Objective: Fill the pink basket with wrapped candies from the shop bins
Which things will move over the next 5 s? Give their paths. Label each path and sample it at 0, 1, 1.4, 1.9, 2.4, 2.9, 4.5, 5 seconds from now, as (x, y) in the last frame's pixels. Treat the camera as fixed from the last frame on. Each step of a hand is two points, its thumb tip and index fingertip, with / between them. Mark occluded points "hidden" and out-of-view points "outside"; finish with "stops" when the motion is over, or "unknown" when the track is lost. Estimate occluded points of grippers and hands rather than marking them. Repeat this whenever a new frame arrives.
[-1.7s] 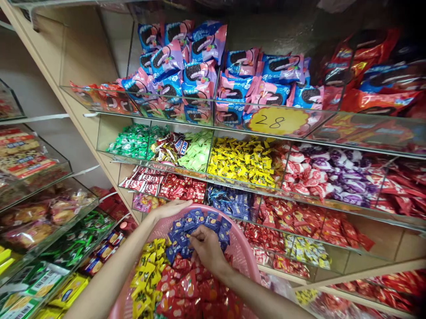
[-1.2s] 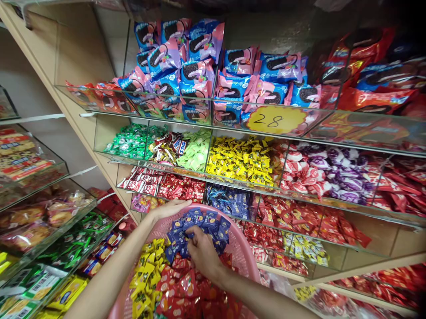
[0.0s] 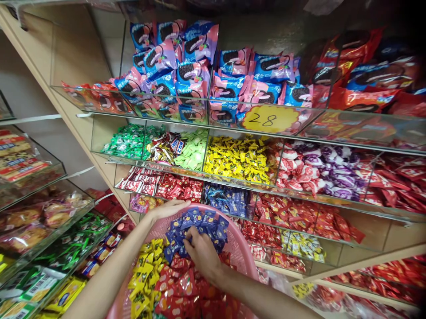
blue wrapped candy: hidden hidden (240, 204) (226, 216) (221, 226) (220, 230) hidden hidden
right hand: (187, 242)/(184, 241) (229, 207)/(233, 199) (232, 204)/(238, 202) (231, 212)/(228, 209) (224, 216)/(221, 209) (216, 233)/(215, 219) (180, 224)/(177, 223) (177, 227)/(175, 224)

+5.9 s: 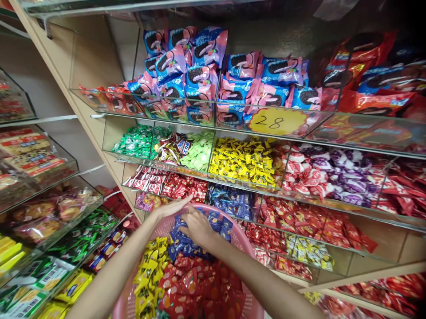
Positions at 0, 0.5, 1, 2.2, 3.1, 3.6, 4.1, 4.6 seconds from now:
blue wrapped candy: hidden hidden hidden (237, 209) (226, 216) (223, 223) (220, 226) (215, 222)
right hand: (180, 228)/(183, 225) (202, 203)/(201, 203) (244, 203)/(236, 192) (233, 211)/(232, 204) (226, 224)/(231, 210) (221, 230)/(225, 218) (221, 232)/(214, 215) (217, 230)/(217, 213)

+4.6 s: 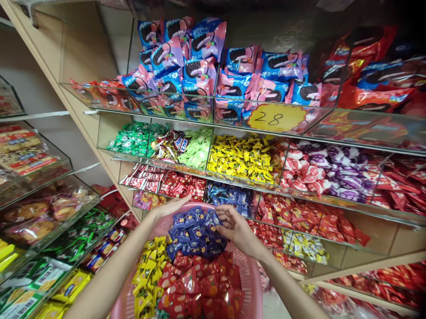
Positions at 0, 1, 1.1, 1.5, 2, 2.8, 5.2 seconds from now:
right hand: (216, 227)/(215, 211) (195, 222)/(188, 213) (194, 224)/(186, 215) (196, 223)/(188, 215) (197, 214)/(192, 209) (242, 198)/(236, 190) (173, 234)/(168, 224)

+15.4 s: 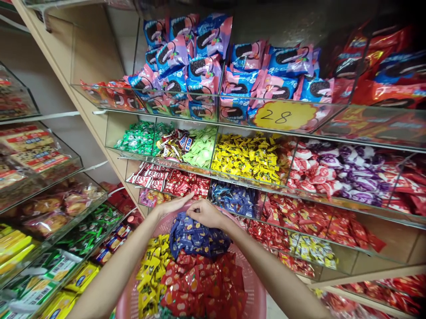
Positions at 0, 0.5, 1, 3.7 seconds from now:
right hand: (189, 212)/(190, 221) (195, 208)/(192, 210) (247, 209)/(242, 200) (213, 216)/(212, 218)

